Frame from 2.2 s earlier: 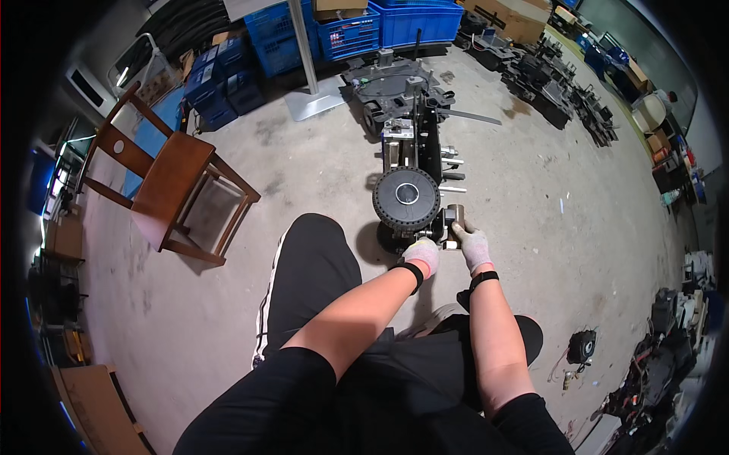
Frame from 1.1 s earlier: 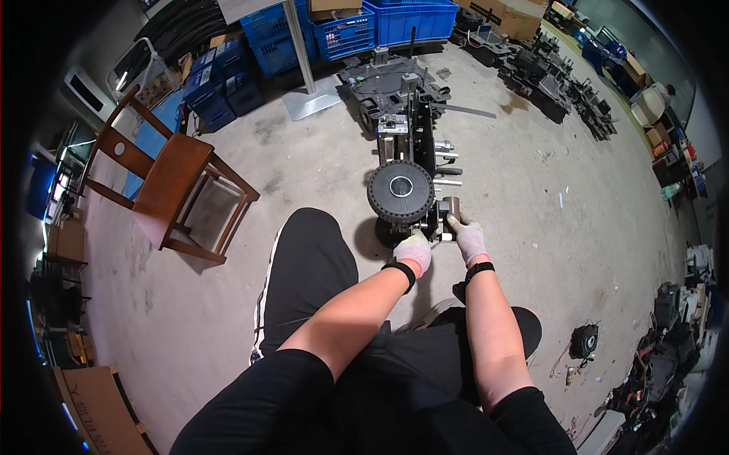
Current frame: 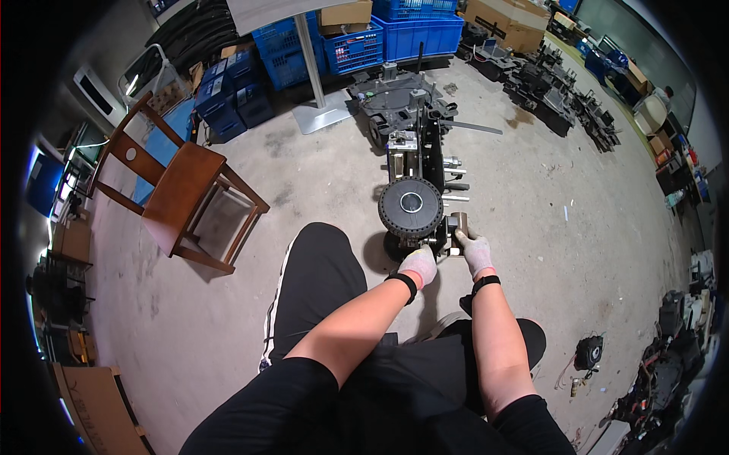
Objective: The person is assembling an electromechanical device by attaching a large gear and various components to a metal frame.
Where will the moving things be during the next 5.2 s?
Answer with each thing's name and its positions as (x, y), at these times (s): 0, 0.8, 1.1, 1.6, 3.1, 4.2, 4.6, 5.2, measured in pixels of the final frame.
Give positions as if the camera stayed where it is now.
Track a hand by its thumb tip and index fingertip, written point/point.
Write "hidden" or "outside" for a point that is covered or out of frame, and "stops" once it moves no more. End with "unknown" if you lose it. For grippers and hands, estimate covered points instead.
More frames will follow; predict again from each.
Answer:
left hand: (427, 261)/(424, 256) (428, 260)/(426, 257) (429, 268)/(423, 265) (434, 268)/(432, 265) (432, 255)/(437, 254) (429, 254)/(428, 253) (430, 255)/(428, 252) (439, 241)/(445, 246)

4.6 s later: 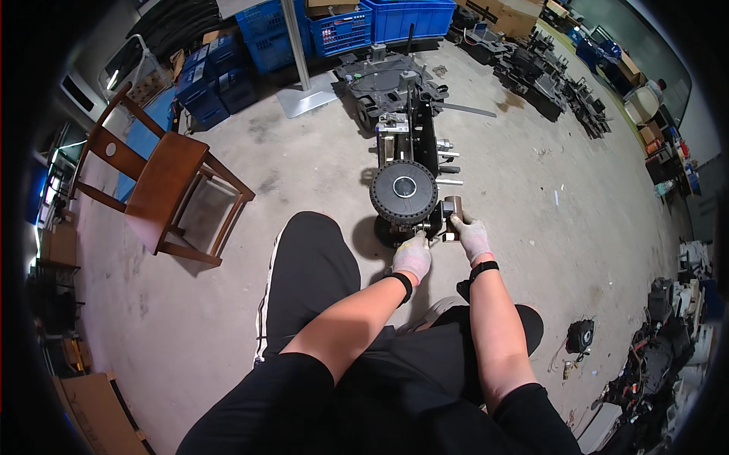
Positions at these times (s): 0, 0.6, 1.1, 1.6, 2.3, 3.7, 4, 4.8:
left hand: (424, 241)/(421, 237) (434, 227)/(440, 232) (424, 237)/(431, 242) (426, 244)/(431, 250) (431, 247)/(426, 252) (428, 242)/(422, 246) (426, 240)/(422, 244) (422, 241)/(416, 242)

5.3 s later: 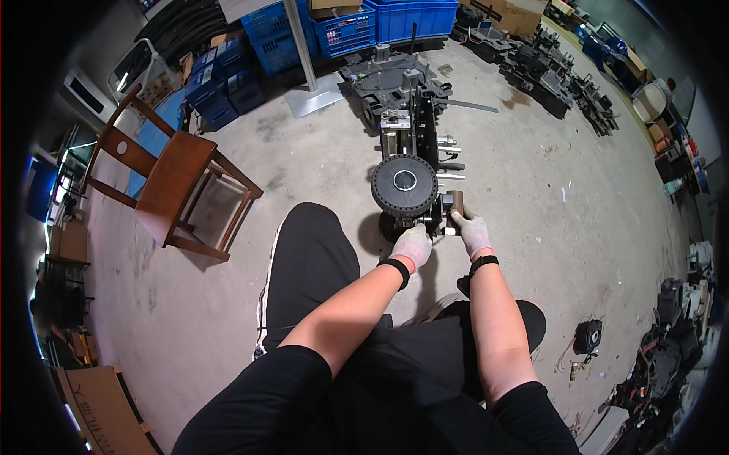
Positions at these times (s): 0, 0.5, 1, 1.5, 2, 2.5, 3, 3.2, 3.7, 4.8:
left hand: (426, 236)/(422, 236) (425, 233)/(421, 235) (430, 228)/(425, 231) (433, 224)/(442, 228) (436, 218)/(439, 230) (434, 224)/(439, 236) (432, 232)/(437, 246) (433, 232)/(438, 245) (430, 232)/(436, 244) (424, 219)/(428, 225)
right hand: (453, 212)/(456, 205) (454, 213)/(455, 206) (452, 213)/(456, 206) (454, 212)/(459, 203) (453, 213)/(459, 205) (452, 211)/(455, 209) (461, 200)/(469, 191) (456, 186)/(457, 175) (465, 186)/(467, 182) (449, 210)/(460, 206)

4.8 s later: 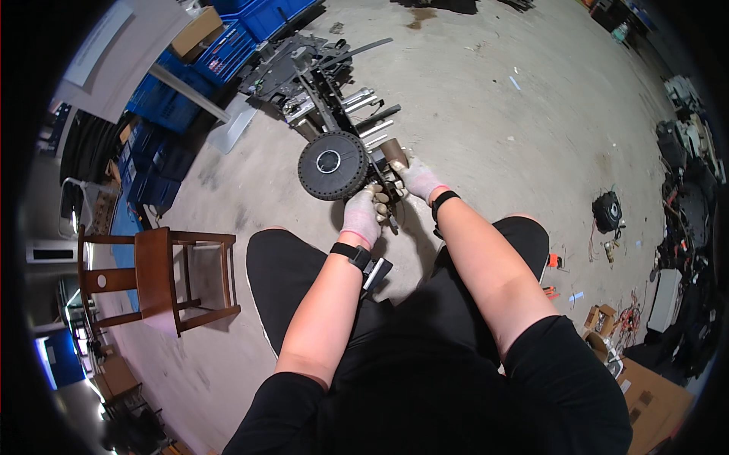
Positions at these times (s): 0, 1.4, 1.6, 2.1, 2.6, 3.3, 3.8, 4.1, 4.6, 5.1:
left hand: (372, 186)/(379, 189) (362, 187)/(361, 185) (340, 163)/(332, 157) (380, 185)/(387, 180) (397, 194)/(389, 185) (382, 196)/(372, 179) (391, 187)/(382, 180) (395, 191)/(382, 176) (392, 189)/(381, 180) (390, 188)/(377, 177)
right hand: (394, 162)/(406, 151) (396, 160)/(400, 152) (395, 161)/(398, 153) (396, 161)/(398, 155) (394, 160)/(396, 154) (389, 161)/(392, 156) (397, 165)/(401, 156) (394, 157)/(403, 163) (395, 160)/(399, 152) (393, 160)/(396, 155)

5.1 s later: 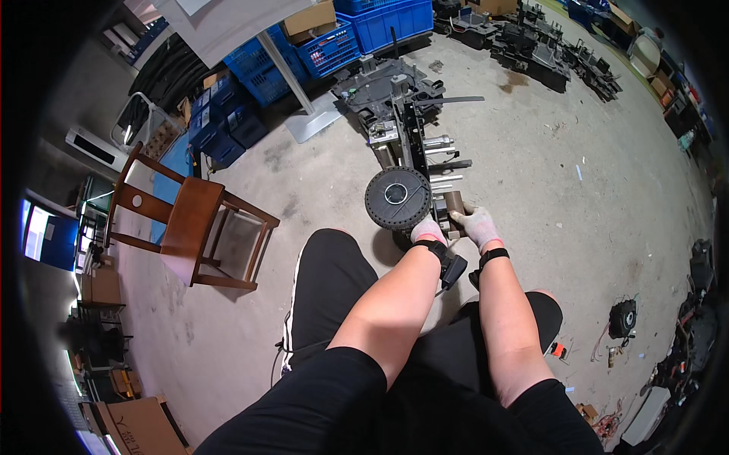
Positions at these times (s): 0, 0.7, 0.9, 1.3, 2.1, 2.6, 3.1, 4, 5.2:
left hand: (440, 235)/(432, 221) (439, 230)/(427, 208) (441, 230)/(432, 216) (441, 237)/(427, 213) (441, 232)/(434, 218) (438, 225)/(434, 215) (448, 237)/(439, 226) (441, 229)/(434, 218) (439, 234)/(434, 228)

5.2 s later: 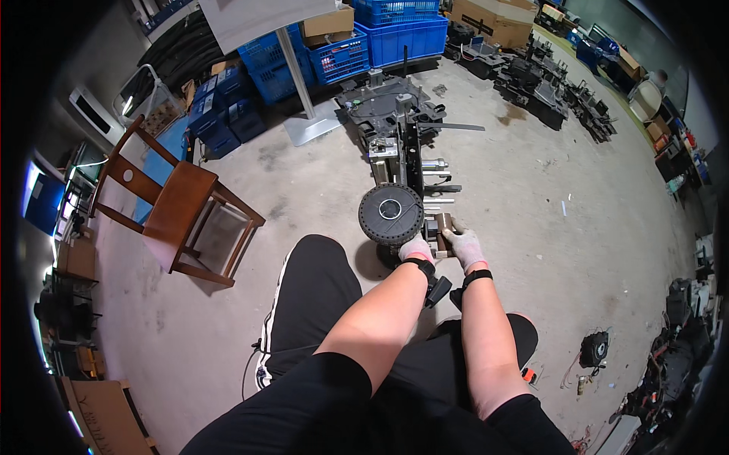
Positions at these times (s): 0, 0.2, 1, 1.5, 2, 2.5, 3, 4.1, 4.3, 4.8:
left hand: (423, 253)/(419, 247) (427, 250)/(418, 230) (428, 255)/(421, 241) (422, 236)/(415, 226) (428, 248)/(418, 230) (431, 252)/(418, 233) (427, 252)/(420, 236) (420, 245)/(424, 242) (415, 237)/(425, 231) (413, 237)/(422, 230)
right hand: (444, 230)/(452, 222) (445, 230)/(452, 223) (444, 230)/(452, 222) (445, 232)/(454, 221) (446, 230)/(454, 223) (447, 232)/(454, 225) (448, 234)/(452, 227) (426, 242)/(445, 232) stops

